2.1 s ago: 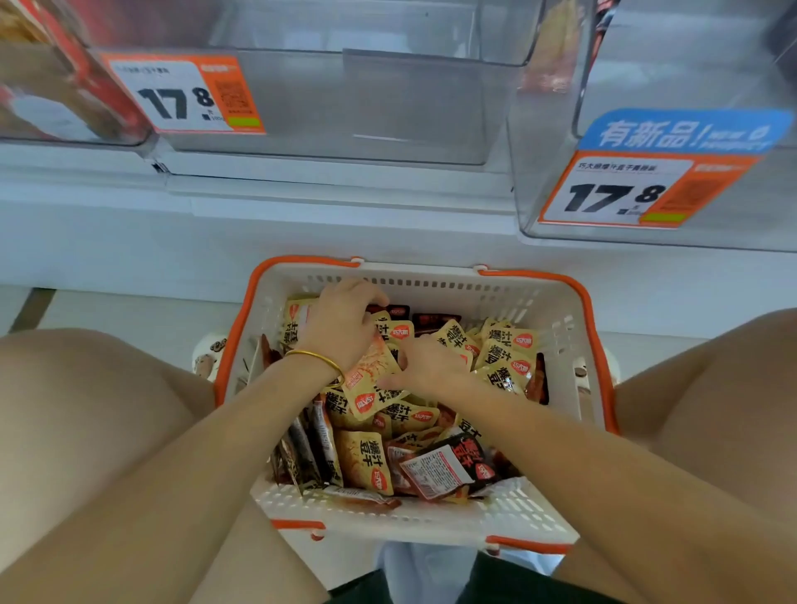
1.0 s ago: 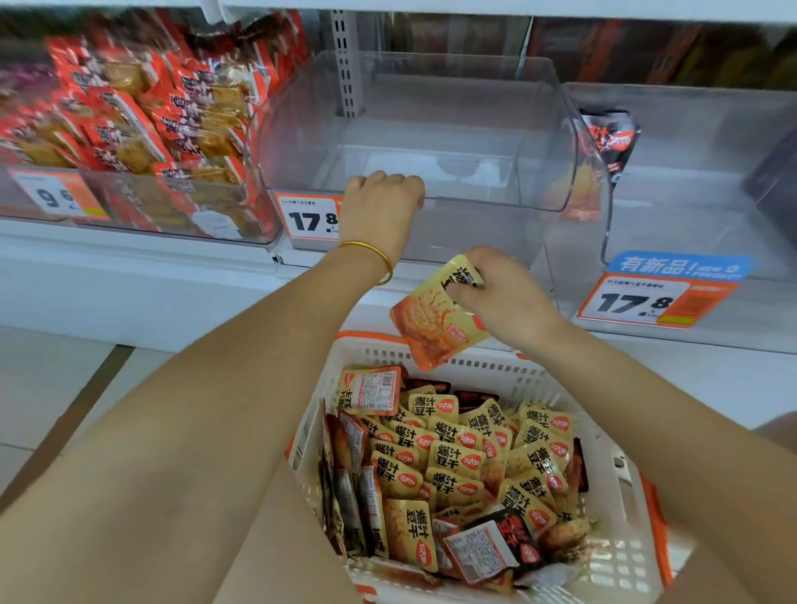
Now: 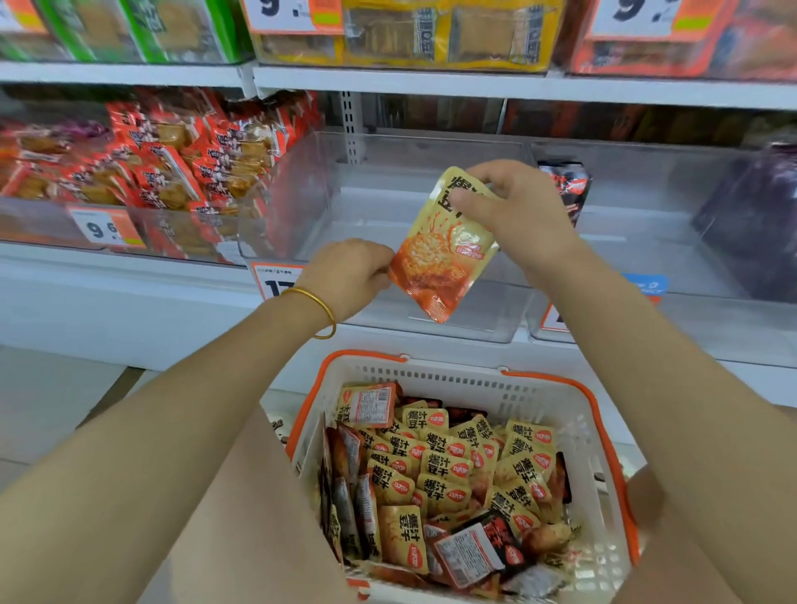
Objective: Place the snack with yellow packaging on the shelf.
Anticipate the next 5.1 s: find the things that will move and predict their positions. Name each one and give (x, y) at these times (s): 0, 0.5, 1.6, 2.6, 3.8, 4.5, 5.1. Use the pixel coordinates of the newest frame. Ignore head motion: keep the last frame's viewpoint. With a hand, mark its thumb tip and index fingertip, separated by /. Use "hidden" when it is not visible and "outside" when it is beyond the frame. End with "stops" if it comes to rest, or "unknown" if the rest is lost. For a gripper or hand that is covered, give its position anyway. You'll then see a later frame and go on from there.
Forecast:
yellow snack packet: (446, 244) (375, 208) (359, 198) (342, 175) stops
yellow snack packet: hidden hidden hidden hidden (425, 410) (374, 236) (365, 208)
left hand: (383, 273)/(380, 271) (354, 191)/(351, 187) (337, 214)/(336, 205) (382, 392)/(391, 393) (421, 419)/(423, 393) (347, 219)/(351, 223) (347, 198)/(336, 195)
right hand: (451, 188)/(449, 188) (368, 183)/(375, 184) (342, 184)/(360, 203) (438, 471)/(446, 449) (441, 406)/(447, 401) (367, 262)/(351, 241) (357, 209)/(361, 203)

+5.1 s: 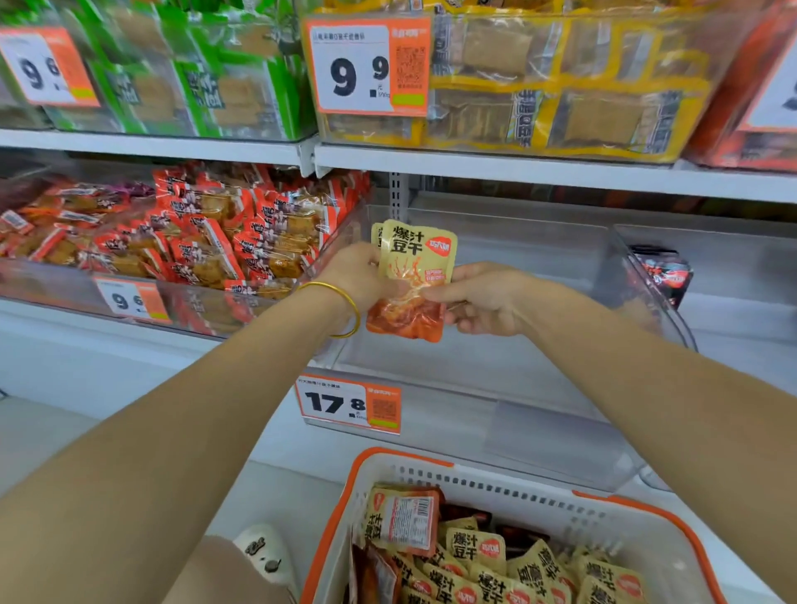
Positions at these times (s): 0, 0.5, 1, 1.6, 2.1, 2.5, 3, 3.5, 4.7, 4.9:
yellow snack packet: (412, 281) (405, 270) (401, 268) (384, 255) (384, 255) (384, 255) (384, 255) (384, 255) hidden hidden
yellow snack packet: hidden hidden hidden hidden outside outside (472, 481) (407, 273) (399, 278) (399, 278)
left hand: (407, 288)/(393, 282) (393, 326)/(378, 310) (399, 327)/(384, 311) (468, 452)/(473, 404) (455, 562)/(458, 550) outside/(508, 578) (466, 481)/(480, 459) (399, 306)/(383, 304) (444, 483)/(465, 468) (449, 531)/(456, 525)
right hand: (419, 302)/(425, 295) (403, 280)/(411, 280) (397, 277)/(424, 267) (492, 416)/(515, 413) outside (516, 576)/(540, 591) (511, 549)/(495, 507) (405, 291)/(409, 274) (500, 456)/(511, 461) (489, 561)/(488, 563)

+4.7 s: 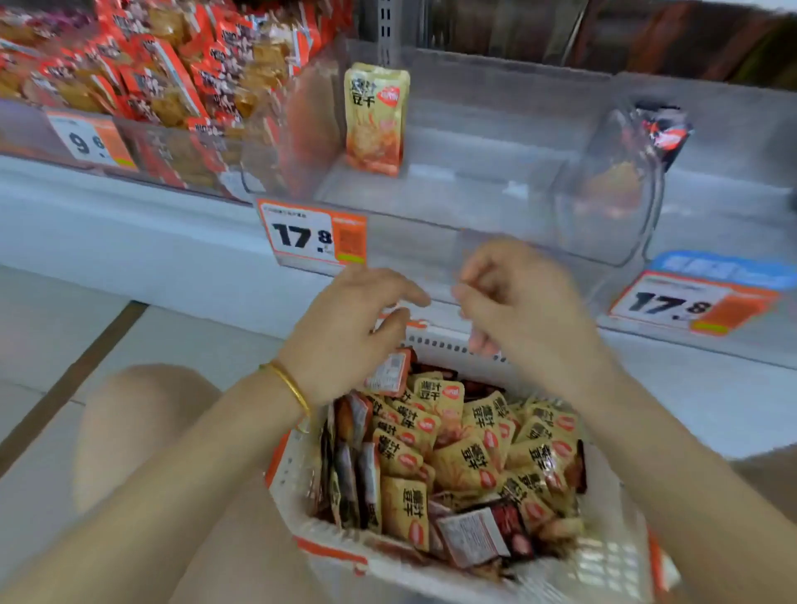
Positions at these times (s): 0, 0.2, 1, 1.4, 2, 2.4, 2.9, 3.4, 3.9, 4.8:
yellow snack packet: hidden hidden (452, 394) (421, 291) (369, 126) (371, 122) (369, 119) (375, 145) stops
yellow snack packet: hidden hidden hidden hidden hidden hidden hidden hidden (413, 417) (420, 253)
left hand: (403, 307)/(425, 299) (411, 364)/(419, 364) (445, 388)/(445, 360) (407, 254)/(417, 246) (371, 154)/(368, 157) (375, 162)/(374, 162) (379, 156)/(376, 158) (413, 362)/(429, 350) (392, 410)/(399, 386) (416, 253)/(397, 203)
right hand: (456, 284)/(464, 283) (446, 394)/(445, 396) (465, 365)/(473, 361) (440, 301)/(440, 296) (364, 150)/(373, 138) (374, 143)/(391, 139) (375, 140)/(410, 135) (461, 353)/(466, 347) (417, 413)/(422, 419) (432, 279)/(430, 247)

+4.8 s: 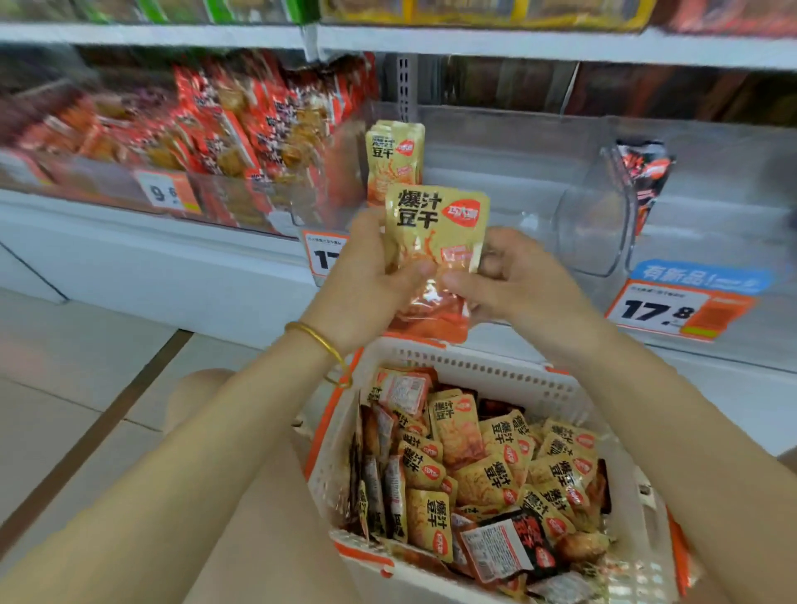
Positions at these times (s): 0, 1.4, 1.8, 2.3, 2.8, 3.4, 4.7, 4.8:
yellow snack packet: (432, 263) (394, 170) (388, 174) (388, 174) (388, 174) (388, 174) hidden hidden
yellow snack packet: hidden hidden hidden (426, 455) (445, 381) (423, 152) (386, 172) (386, 172)
left hand: (428, 259)/(412, 220) (382, 170)/(372, 153) (401, 357)/(400, 350) (424, 392)/(423, 380) (443, 370)/(442, 354) (361, 169)/(355, 154) (392, 217)/(393, 193) (404, 292)/(415, 275)
right hand: (441, 279)/(439, 255) (395, 176)/(414, 177) (448, 357)/(448, 353) (431, 448)/(439, 446) (468, 365)/(469, 361) (422, 167)/(428, 157) (412, 170)/(431, 172) (439, 255)/(461, 246)

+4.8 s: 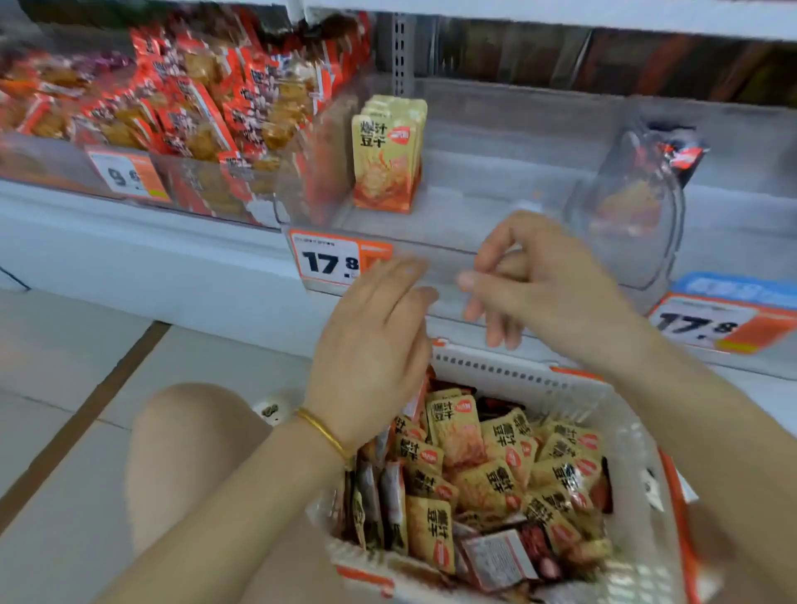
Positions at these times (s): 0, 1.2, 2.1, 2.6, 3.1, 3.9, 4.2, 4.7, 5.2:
yellow snack packet: hidden (435, 405) (392, 178) (387, 172) (383, 168) (383, 168) (383, 168) (383, 168) hidden
yellow snack packet: (456, 427) (456, 427) (456, 427) (456, 427) (456, 427) (450, 436) (465, 422) (456, 280) (386, 176)
left hand: (415, 316)/(426, 293) (431, 375)/(428, 349) (361, 170)/(339, 105) (360, 168)/(341, 108) (394, 261)/(407, 216) (423, 387)/(434, 377) (445, 385)/(445, 354) (396, 224)/(393, 192) (344, 188)/(333, 167)
right hand: (458, 275)/(486, 266) (448, 383)/(442, 360) (394, 184)/(401, 174) (380, 189)/(399, 183) (445, 203)/(474, 199) (458, 426)/(468, 424) (479, 403)/(480, 388) (456, 278)/(449, 256) (380, 193)/(389, 175)

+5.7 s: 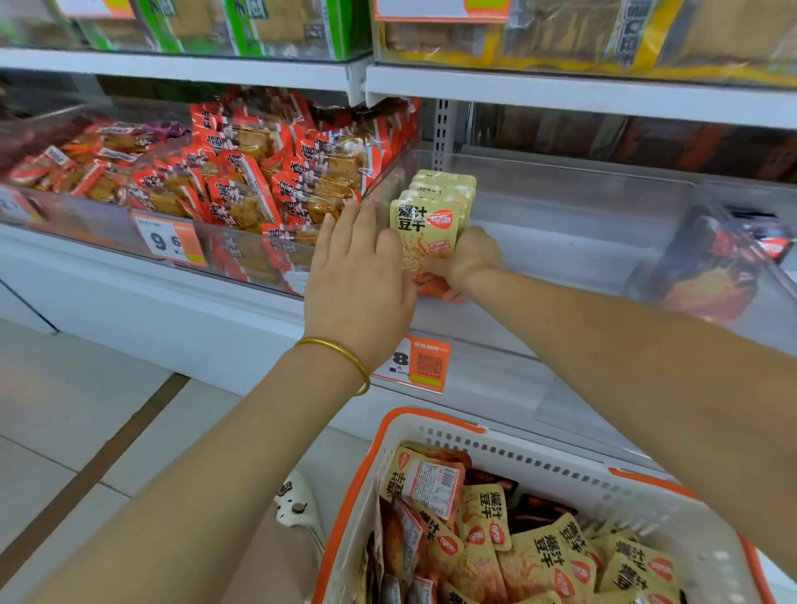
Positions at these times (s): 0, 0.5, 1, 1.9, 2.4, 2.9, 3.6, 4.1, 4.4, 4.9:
yellow snack packet: (487, 517) (487, 517) (487, 517) (512, 555) (510, 406) (422, 256) (421, 250) (424, 256) stops
yellow snack packet: (543, 563) (543, 563) (543, 563) (543, 563) (543, 563) (543, 563) (543, 563) (543, 563) (536, 554) (510, 537)
left hand: (396, 269)/(383, 248) (418, 301)/(425, 281) (470, 477)/(474, 468) (501, 517)/(509, 522) (472, 353)/(477, 381) (374, 259)/(373, 216) (376, 265)/(373, 243) (467, 480)/(475, 463) (475, 481)/(479, 474) (500, 519)/(491, 464)
right hand: (421, 260)/(443, 253) (458, 234)/(501, 242) (504, 522)/(514, 504) (539, 496)/(534, 512) (526, 421)/(512, 415) (417, 274)/(427, 257) (422, 273)/(446, 272) (512, 500)/(532, 523) (481, 557)/(490, 559) (538, 519)/(541, 530)

